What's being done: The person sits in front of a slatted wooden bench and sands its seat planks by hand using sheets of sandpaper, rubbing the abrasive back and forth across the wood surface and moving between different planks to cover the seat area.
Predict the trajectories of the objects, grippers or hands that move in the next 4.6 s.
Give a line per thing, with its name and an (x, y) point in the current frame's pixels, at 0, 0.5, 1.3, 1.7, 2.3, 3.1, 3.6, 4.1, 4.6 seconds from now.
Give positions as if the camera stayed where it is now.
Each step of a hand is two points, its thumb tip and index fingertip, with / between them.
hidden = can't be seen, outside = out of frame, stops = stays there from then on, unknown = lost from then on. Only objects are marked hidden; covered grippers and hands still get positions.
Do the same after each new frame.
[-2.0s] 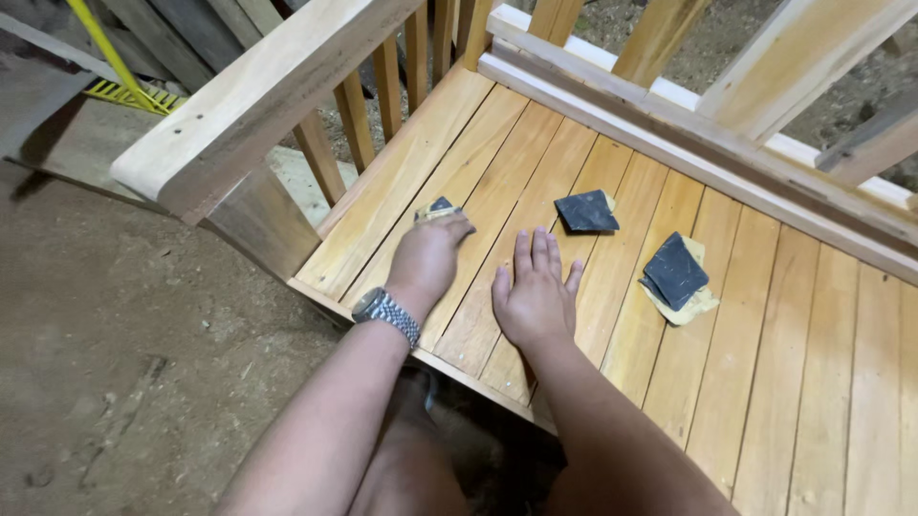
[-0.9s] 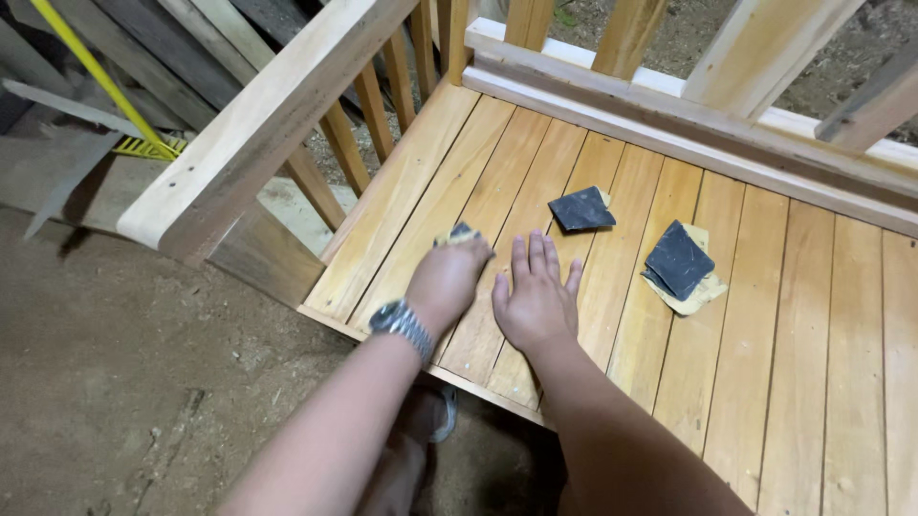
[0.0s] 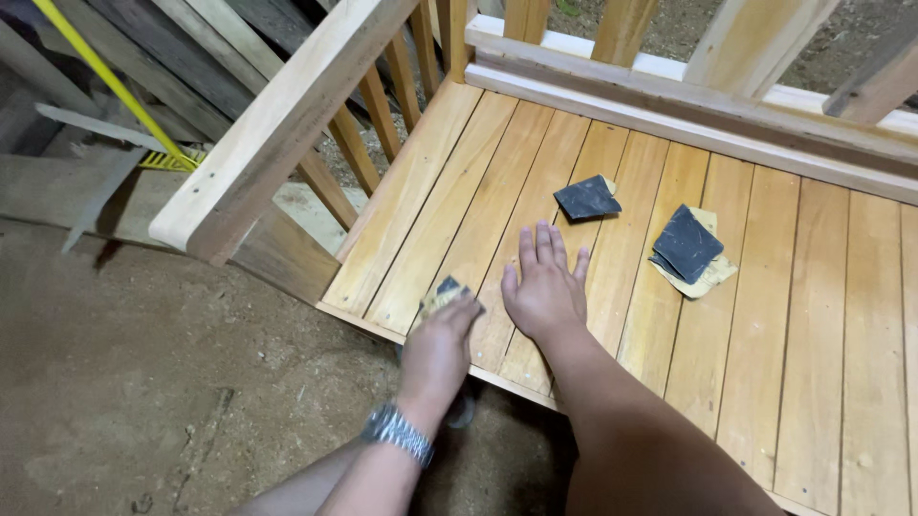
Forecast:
torn black and yellow sandpaper: (449, 297) (438, 312) (415, 308) (409, 315) (415, 323) (425, 245) (409, 227) stops
folded black sandpaper: (588, 198) (588, 198) (588, 198) (588, 198) (588, 198) (588, 198) (588, 201) (559, 213) (467, 264)
left hand: (470, 313)/(481, 301) (455, 334)/(466, 318) (437, 333)/(449, 318) (427, 345)/(439, 328) (418, 354)/(436, 333) (436, 260)/(438, 248) (466, 265)/(438, 225) (458, 256)/(433, 223) (442, 270)/(443, 236)
right hand: (513, 269)/(533, 229) (508, 270)/(527, 230) (504, 274)/(525, 233) (506, 275)/(526, 234) (512, 274)/(531, 234) (510, 271)/(532, 231) (612, 199)/(645, 209) (567, 217)/(569, 210) (479, 284)/(472, 263)

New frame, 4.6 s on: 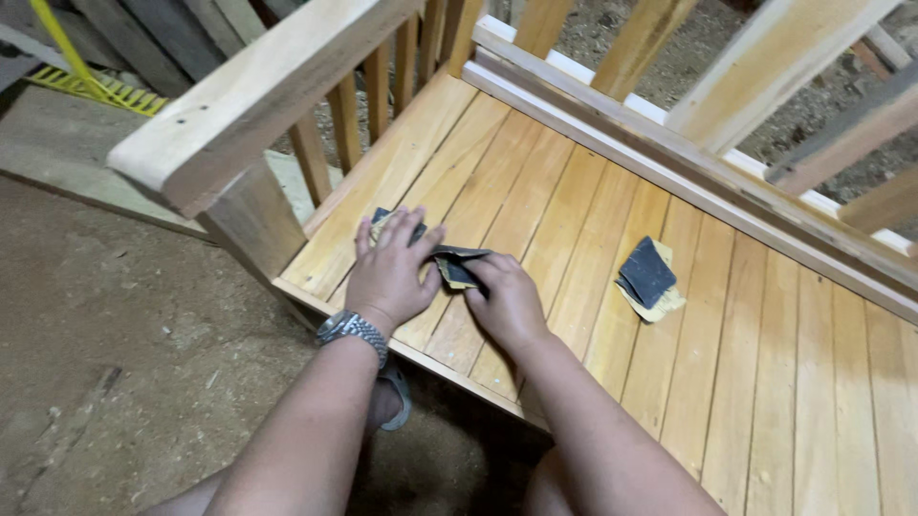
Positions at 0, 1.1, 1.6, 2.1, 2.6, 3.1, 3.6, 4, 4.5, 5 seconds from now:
folded black sandpaper: (459, 265) (435, 244) (421, 242) (404, 260) (415, 268) (415, 272) (402, 285) (434, 225) (418, 256) (443, 298)
left hand: (433, 268)/(438, 233) (392, 265)/(389, 230) (368, 250)/(359, 216) (372, 249)/(361, 217) (391, 253)/(368, 211) (383, 258)/(373, 213) (372, 263)/(369, 213) (373, 252)/(370, 212) (372, 252)/(370, 215) (389, 259)/(363, 212)
right hand: (468, 288)/(465, 265) (454, 276)/(448, 245) (436, 280)/(432, 250) (416, 299)/(415, 264) (429, 300)/(425, 266) (438, 301)/(432, 268) (430, 311)/(418, 276) (446, 261)/(439, 229) (439, 291)/(432, 262) (478, 336)/(461, 305)

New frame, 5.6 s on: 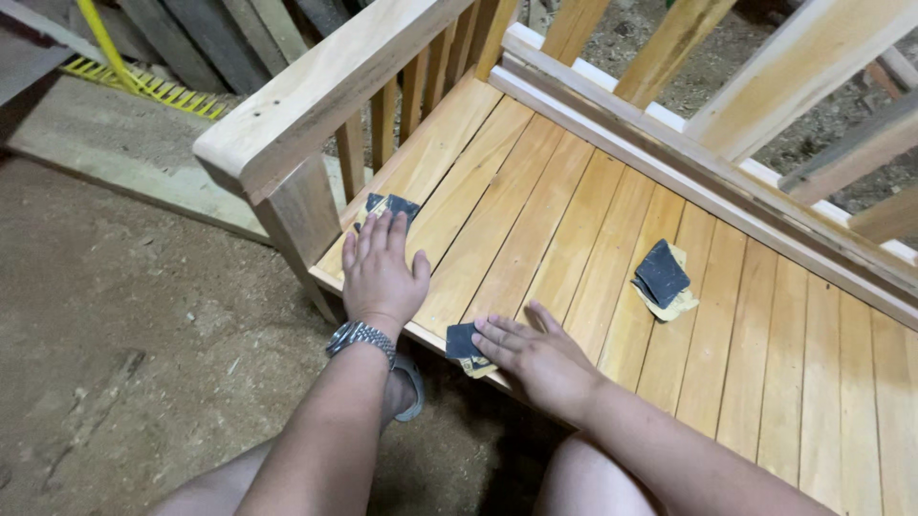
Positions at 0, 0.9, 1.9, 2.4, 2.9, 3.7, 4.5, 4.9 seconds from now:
folded black sandpaper: (466, 345) (469, 335) (455, 325) (460, 320) (463, 314) (504, 292) (463, 267) (468, 261)
left hand: (421, 254)/(399, 213) (423, 252)/(397, 213) (428, 253)/(400, 212) (446, 261)/(401, 213) (442, 258)/(406, 210) (505, 345)/(506, 302) (471, 298)/(482, 272) (479, 287)/(482, 272)
right hand: (512, 364)/(477, 335) (507, 359)/(482, 322) (498, 352)/(475, 315) (496, 354)/(477, 314) (494, 343)/(484, 312) (570, 298)/(584, 271) (570, 295)/(593, 266) (571, 294)/(594, 266)

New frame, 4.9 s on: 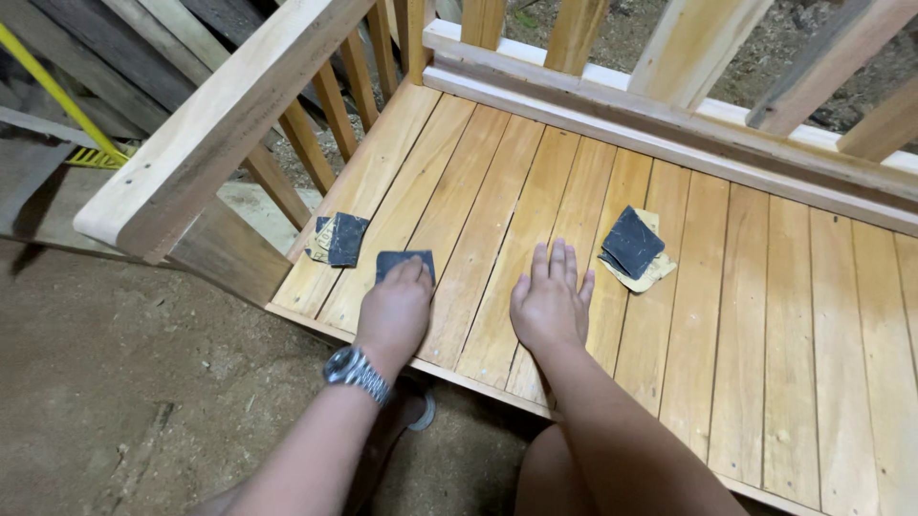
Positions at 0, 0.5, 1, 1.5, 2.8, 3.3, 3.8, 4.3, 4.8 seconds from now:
folded black sandpaper: (404, 267) (407, 254) (416, 250) (429, 230) (420, 267) (405, 294) (404, 309) (394, 316) (403, 320)
left hand: (419, 290)/(423, 274) (425, 279)/(431, 256) (436, 272)/(449, 250) (448, 247)/(460, 229) (432, 286)/(444, 265) (419, 308)/(434, 281) (418, 323)/(430, 298) (413, 328)/(424, 304) (420, 337)/(432, 312)

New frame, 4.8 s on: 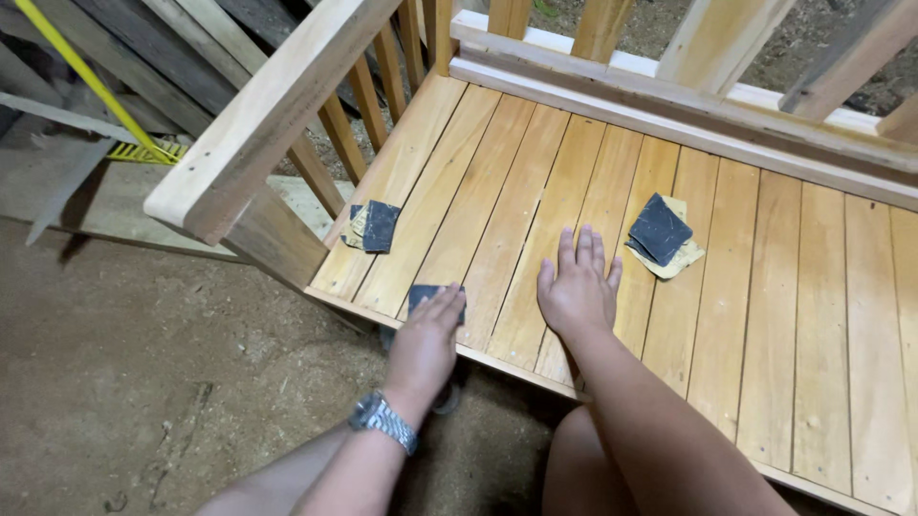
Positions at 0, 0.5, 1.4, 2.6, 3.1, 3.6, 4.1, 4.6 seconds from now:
folded black sandpaper: (435, 302) (432, 296) (430, 303) (426, 259) (430, 255) (444, 275) (463, 269) (471, 257)
worn yellow and black sandpaper: (671, 262) (671, 262) (671, 262) (671, 262) (671, 262) (671, 262) (671, 262) (670, 206)
left hand: (451, 319)/(462, 296) (444, 308)/(459, 284) (441, 311)/(456, 285) (439, 277)/(454, 255) (443, 271)/(455, 248) (429, 252)/(440, 245) (470, 270)/(432, 241) (466, 260)/(426, 217)
right hand: (546, 264)/(572, 228) (546, 266)/(572, 230) (546, 264)/(572, 229) (540, 265)/(556, 229) (539, 266)/(555, 228) (538, 267)/(554, 228) (547, 266)/(562, 235) (642, 234)/(687, 221)

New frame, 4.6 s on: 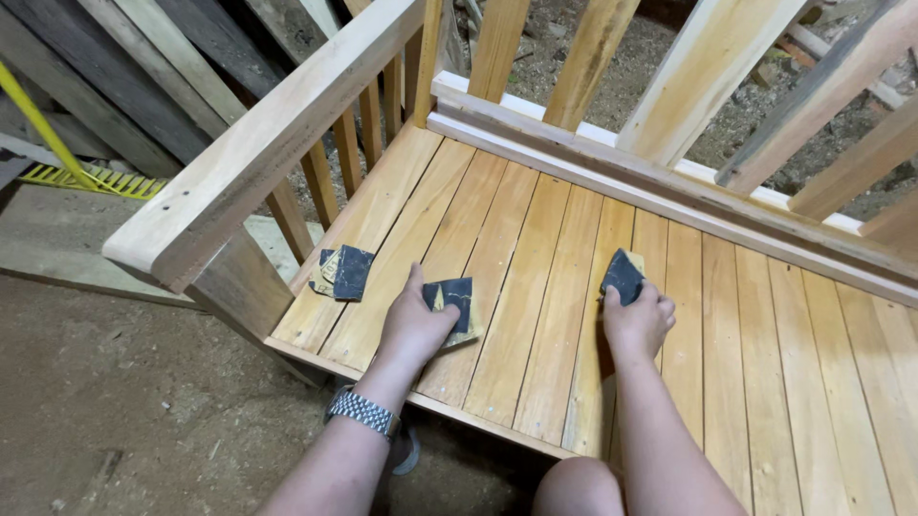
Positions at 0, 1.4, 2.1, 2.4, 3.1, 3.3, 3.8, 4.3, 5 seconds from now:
folded black sandpaper: (453, 308) (457, 341) (457, 333) (429, 338) (425, 318) (431, 324) (425, 326) (438, 331) (426, 322)
black sandpaper sheet with yellow back: (621, 277) (529, 264) (514, 281) (503, 304) (498, 280) (495, 287) (487, 300) (493, 293) (487, 299)
worn yellow and black sandpaper: (634, 265) (536, 305) hidden hidden (537, 285) stops
left hand: (451, 311)/(408, 266) (478, 299)/(468, 282) (486, 311)/(474, 296) (462, 305)/(468, 291) (427, 285)/(394, 266) (436, 302)/(410, 280) (407, 309)/(422, 294) (424, 313)/(418, 273) (415, 311)/(426, 299)
right hand: (609, 289)/(647, 279) (550, 268)/(549, 271) (540, 264)/(537, 263) (543, 270)/(534, 262) (487, 319)/(469, 273) (457, 325)/(463, 287) (471, 306)/(475, 292) (438, 313)/(474, 274) (459, 305)/(476, 271)

